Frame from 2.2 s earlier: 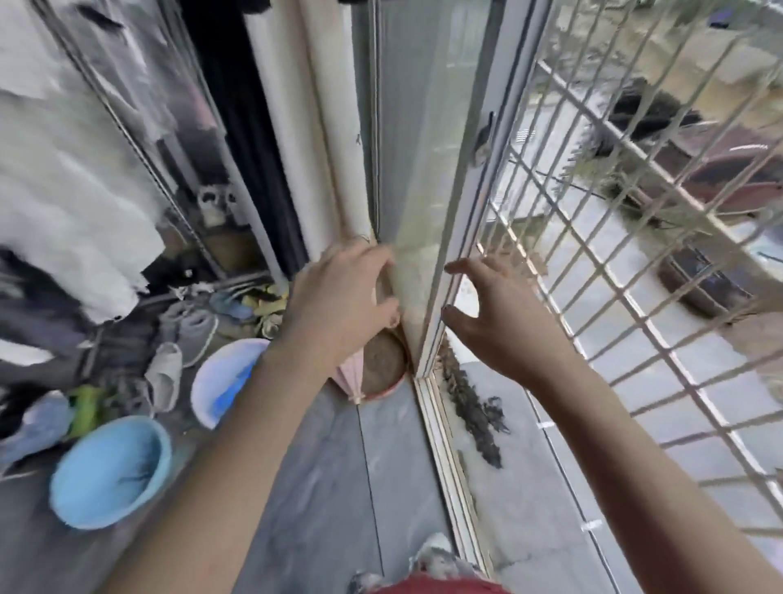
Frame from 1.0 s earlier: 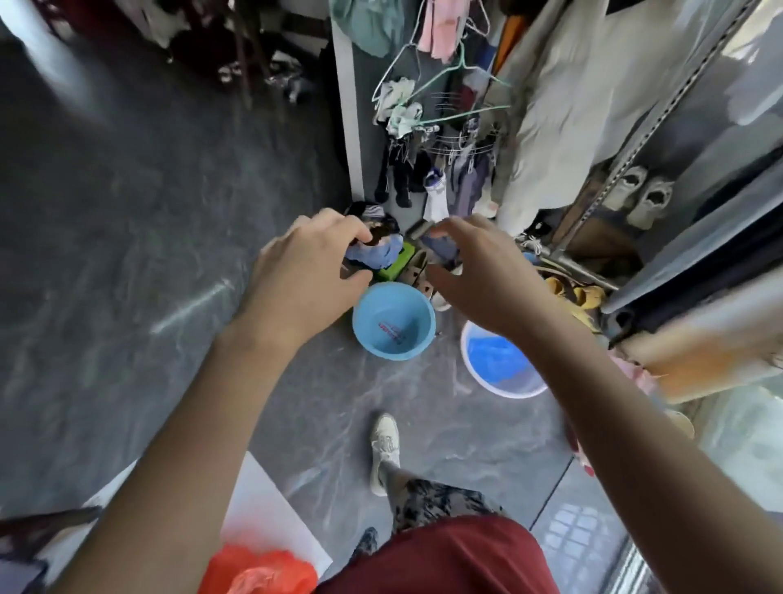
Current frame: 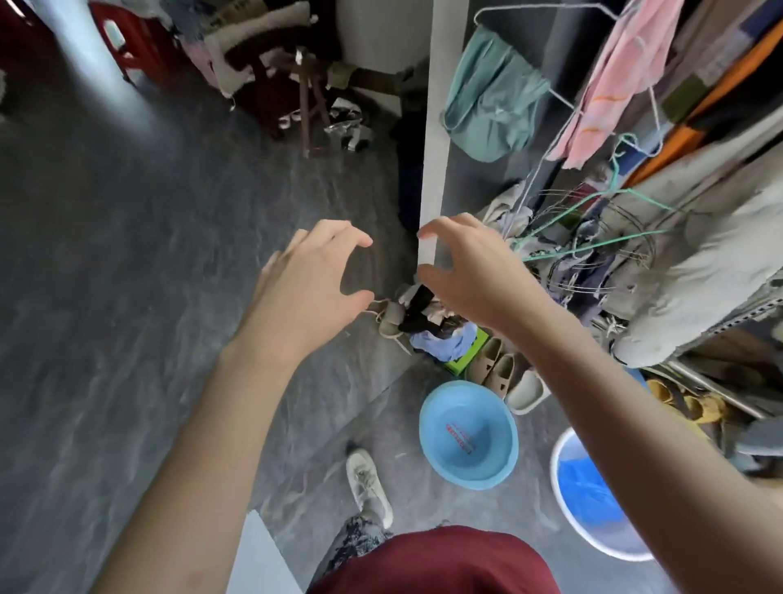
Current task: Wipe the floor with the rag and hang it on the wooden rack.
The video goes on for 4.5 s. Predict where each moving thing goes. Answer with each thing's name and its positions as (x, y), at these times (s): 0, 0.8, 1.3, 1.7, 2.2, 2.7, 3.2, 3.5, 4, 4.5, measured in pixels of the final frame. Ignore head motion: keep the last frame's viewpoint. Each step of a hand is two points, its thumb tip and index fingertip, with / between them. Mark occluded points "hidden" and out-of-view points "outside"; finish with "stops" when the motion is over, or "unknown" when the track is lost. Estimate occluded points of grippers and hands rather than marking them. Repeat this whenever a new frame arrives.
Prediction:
left hand: (370, 287)/(368, 237) (294, 101)/(296, 75) (300, 31)/(299, 14) (273, 2)/outside outside outside outside outside (312, 7)/(313, 7) (335, 65)/(339, 63)
right hand: (423, 264)/(421, 233) (328, 112)/(330, 93) (323, 44)/(326, 34) (288, 7)/(292, 4) outside outside outside outside outside (329, 31)/(340, 32)

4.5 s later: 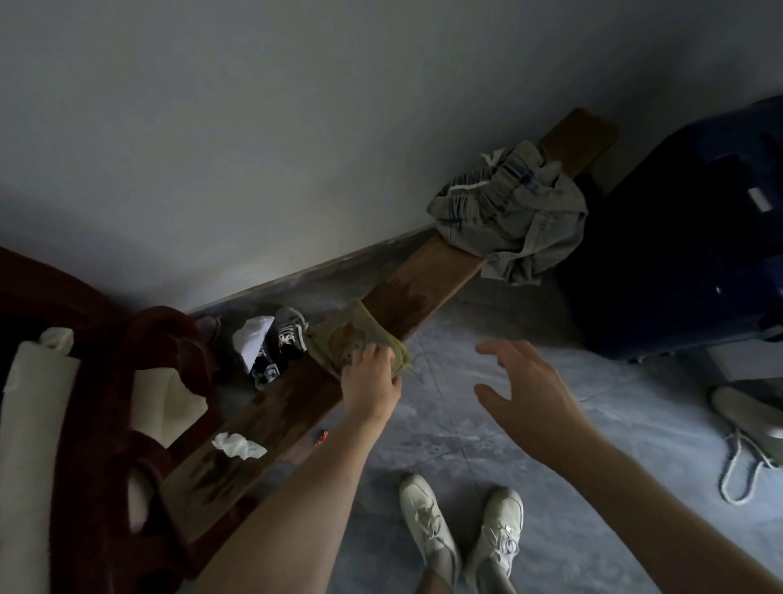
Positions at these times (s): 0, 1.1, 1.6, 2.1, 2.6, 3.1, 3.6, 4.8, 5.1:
olive-brown rag with yellow-green trim: (355, 338) (436, 346) outside hidden hidden hidden hidden hidden outside
left hand: (399, 376)/(392, 361) (459, 339)/(451, 342) outside unknown
right hand: (475, 383)/(475, 345) (639, 445)/(629, 388) outside outside unknown

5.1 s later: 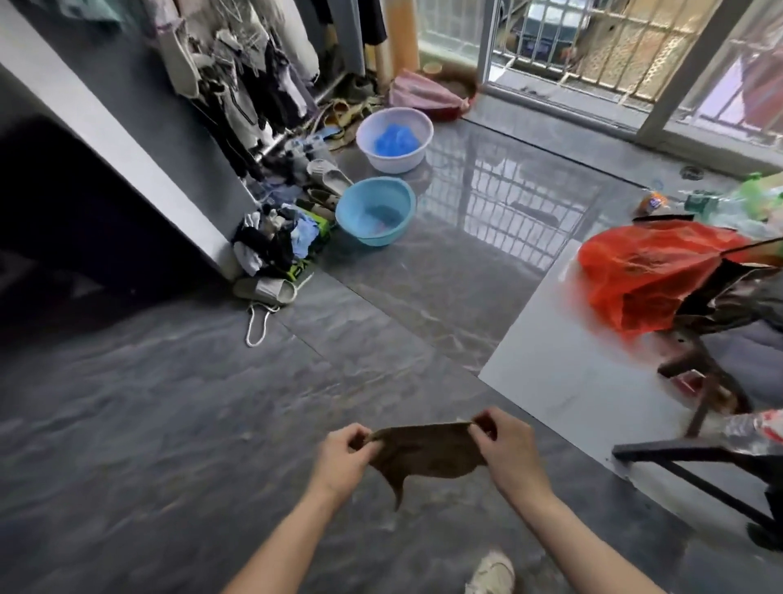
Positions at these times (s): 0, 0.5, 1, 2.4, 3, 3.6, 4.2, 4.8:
olive-brown rag with yellow-green trim: (422, 453) (412, 436) (406, 468) (437, 404) (349, 379) (427, 344) (313, 391) (414, 341)
left hand: (381, 447)/(380, 450) (386, 443)/(383, 439) (389, 468)/(382, 472) (363, 463)/(339, 423) (363, 458)/(341, 421) stops
right hand: (470, 426)/(469, 431) (449, 447)/(451, 452) (420, 452)/(427, 453) (419, 403)/(436, 386) (329, 394)/(331, 374) (419, 347)/(432, 337) (306, 411)/(297, 400) (407, 347)/(415, 333)

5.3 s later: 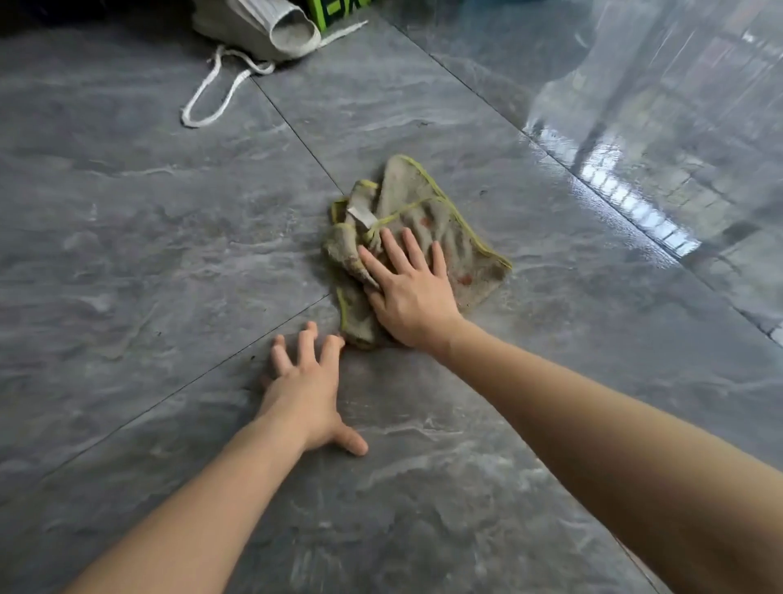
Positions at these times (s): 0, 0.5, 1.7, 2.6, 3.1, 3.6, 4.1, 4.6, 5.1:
olive-brown rag with yellow-green trim: (410, 247) (626, 308) (679, 196) (612, 173) (458, 285) (552, 546) (152, 548) (679, 356) (306, 416)
left hand: (371, 454)/(337, 334) (375, 451)/(340, 331) (375, 451)/(340, 329) (374, 450)/(338, 328) (368, 453)/(336, 332) (301, 404)/(283, 337) (143, 372)/(128, 353) (276, 344)/(276, 316) (224, 352)/(217, 330)
right hand: (371, 290)/(366, 252) (585, 311)/(608, 273) (612, 197)/(641, 173) (558, 188)/(573, 159) (433, 341)/(422, 294) outside/(471, 563) (153, 593)/(132, 547) (660, 383)/(685, 341) (256, 507)/(241, 449)

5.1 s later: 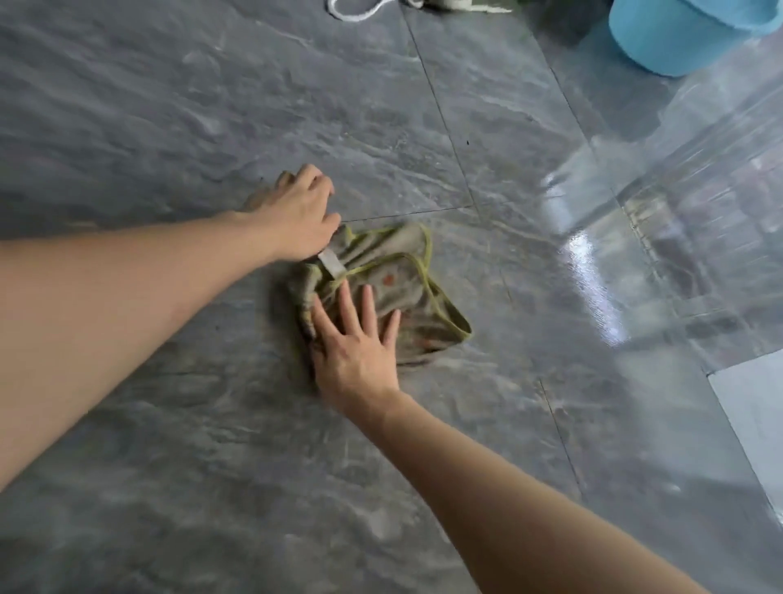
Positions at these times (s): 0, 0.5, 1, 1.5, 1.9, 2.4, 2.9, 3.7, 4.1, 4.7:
olive-brown rag with yellow-green trim: (379, 291) (437, 274) (669, 367) (573, 197) (531, 168) (578, 175) (540, 160) (578, 358) (256, 350) (459, 480)
left hand: (335, 212)/(326, 194) (376, 240)/(360, 226) (466, 320)/(488, 240) (465, 317)/(488, 239) (465, 314)/(490, 235) (468, 313)/(492, 234) (467, 313)/(490, 238) (469, 236)/(488, 190) (281, 221)/(290, 211) (398, 379)/(403, 361)
right hand: (313, 345)/(314, 297) (399, 286)/(415, 248) (639, 345)/(675, 352) (531, 184)/(540, 161) (524, 170)/(527, 152) (537, 163)/(543, 144) (534, 165)/(539, 148) (506, 352)/(533, 320) (174, 410)/(164, 357) (515, 567)/(490, 517)

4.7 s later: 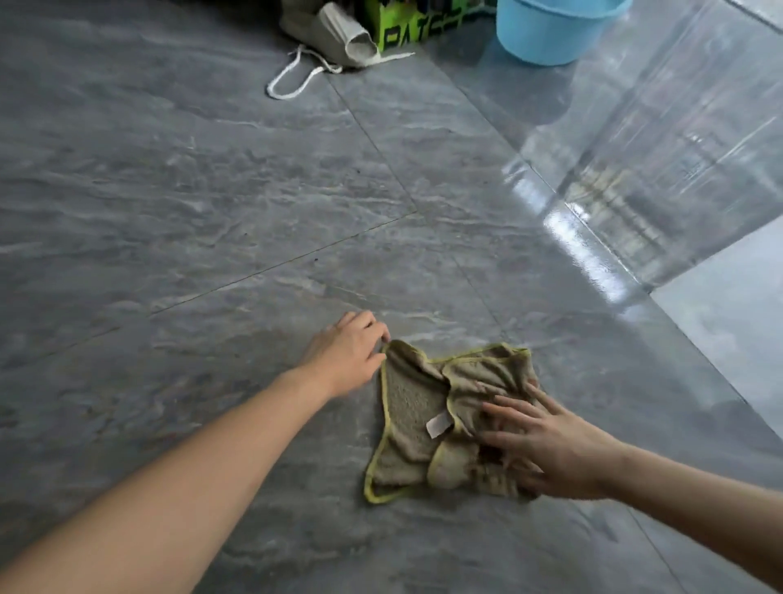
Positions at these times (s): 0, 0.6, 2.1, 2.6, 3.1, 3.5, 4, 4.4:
olive-brown rag with yellow-green trim: (453, 420) (464, 424) (496, 349) (474, 296) (470, 299) (501, 260) hidden hidden
left hand: (385, 354)/(387, 341) (452, 477)/(444, 472) (419, 445)/(413, 427) (425, 222)/(421, 223) (416, 232)/(421, 229) (418, 202)/(418, 203) unknown
right hand: (508, 471)/(484, 443) (462, 370)/(440, 367) (612, 473)/(612, 454) (536, 250)/(537, 248) (519, 245)/(521, 242) (587, 242)/(587, 243) unknown

